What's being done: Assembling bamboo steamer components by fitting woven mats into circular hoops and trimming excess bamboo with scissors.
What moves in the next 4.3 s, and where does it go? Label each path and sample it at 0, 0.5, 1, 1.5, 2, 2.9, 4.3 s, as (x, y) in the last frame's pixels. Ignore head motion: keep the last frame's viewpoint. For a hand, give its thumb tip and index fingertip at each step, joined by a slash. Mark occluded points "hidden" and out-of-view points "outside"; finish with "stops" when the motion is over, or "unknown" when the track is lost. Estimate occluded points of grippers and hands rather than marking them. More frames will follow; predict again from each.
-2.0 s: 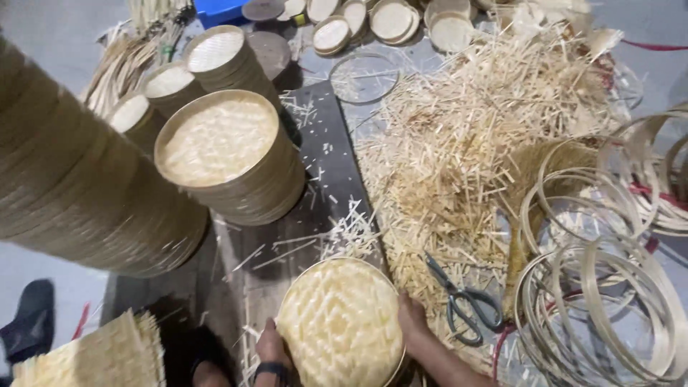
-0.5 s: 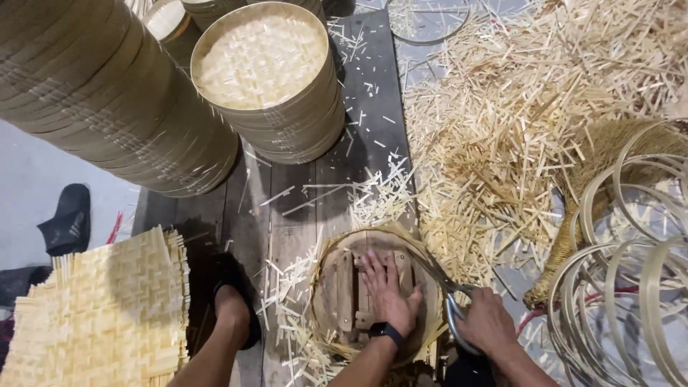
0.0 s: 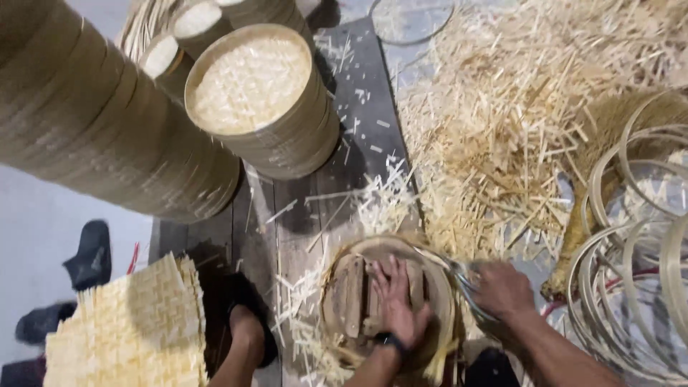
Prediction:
large metal scissors: (462, 275) (480, 270) (464, 272) (467, 267) (457, 264) (454, 268) (464, 287)
left hand: (425, 305)/(396, 257) (421, 329)/(419, 276) (431, 335)/(404, 280) (430, 324)/(397, 283) (417, 338)/(407, 294) (428, 304)/(385, 267) (434, 294)/(381, 279)
right hand: (465, 285)/(480, 273) (476, 282)/(491, 277) (477, 286)/(482, 276) (478, 279)/(480, 272) (464, 274)/(475, 261) (464, 282)/(474, 269) (465, 289)/(487, 282)

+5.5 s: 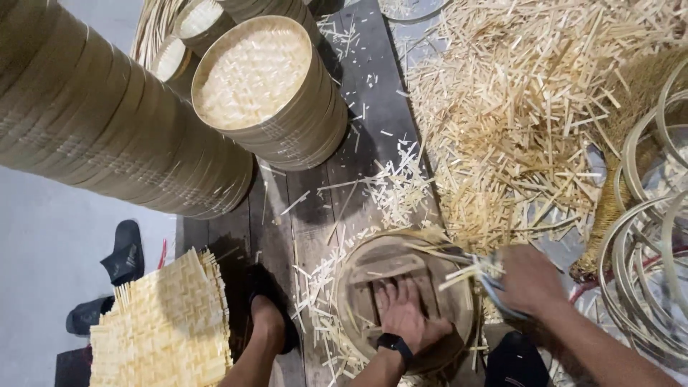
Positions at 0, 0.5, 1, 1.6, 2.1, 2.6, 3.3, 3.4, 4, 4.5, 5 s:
large metal scissors: (478, 269) (459, 253) (454, 255) (527, 313) (543, 217) (509, 250) stops
round woven bamboo tray: (406, 302) (406, 307) (404, 310) (388, 312) (388, 304) (401, 310) (401, 314) (402, 322) (400, 301) (402, 274) (402, 277)
round wooden mold with handle frame: (406, 301) (406, 306) (404, 309) (387, 310) (388, 307) (403, 310) (401, 314) (401, 321) (398, 300) (402, 272) (401, 275)
left hand: (449, 324)/(405, 279) (438, 348)/(415, 289) (414, 361)/(419, 299) (393, 345)/(412, 310) (403, 316)/(396, 308) (415, 242)/(407, 239) (348, 271)/(343, 271) (347, 272)/(343, 271) (340, 316)/(339, 319) (297, 306)/(309, 305) (341, 317)/(345, 321)
right hand: (486, 280)/(505, 269) (470, 264)/(477, 247) (468, 265)/(475, 249) (546, 310)/(555, 306) (534, 228)/(554, 228) (452, 293)/(458, 290) (505, 269)/(494, 267) (492, 281)/(483, 281) (460, 316)/(466, 316) (459, 302)/(465, 302) (459, 300)/(462, 303)

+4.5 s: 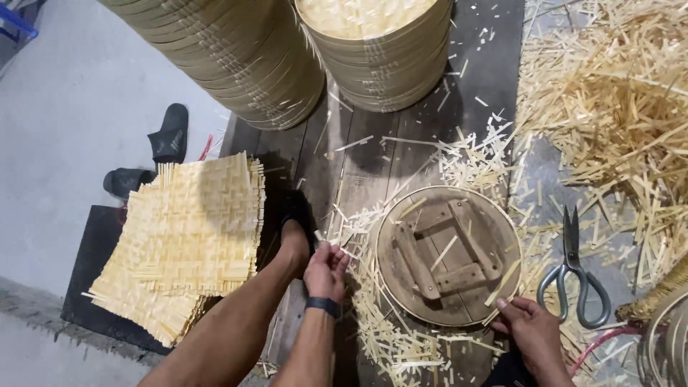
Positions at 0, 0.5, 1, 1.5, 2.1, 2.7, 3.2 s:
round woven bamboo tray: (447, 256) (449, 258) (453, 247) (450, 250) (455, 258) (496, 230) (415, 245)
round wooden mold with handle frame: (447, 254) (449, 256) (454, 245) (449, 247) (459, 254) (527, 304) hidden
left hand: (336, 249)/(346, 252) (375, 274)/(377, 279) (381, 272)/(378, 279) (407, 302)/(406, 300) (396, 269)/(391, 261) (461, 270)/(451, 226) (352, 160)/(353, 163)
right hand: (501, 302)/(504, 304) (502, 300)/(501, 304) (499, 300)/(496, 311) (492, 309)/(493, 309) (453, 261)/(467, 243) (556, 312)/(529, 292) unknown

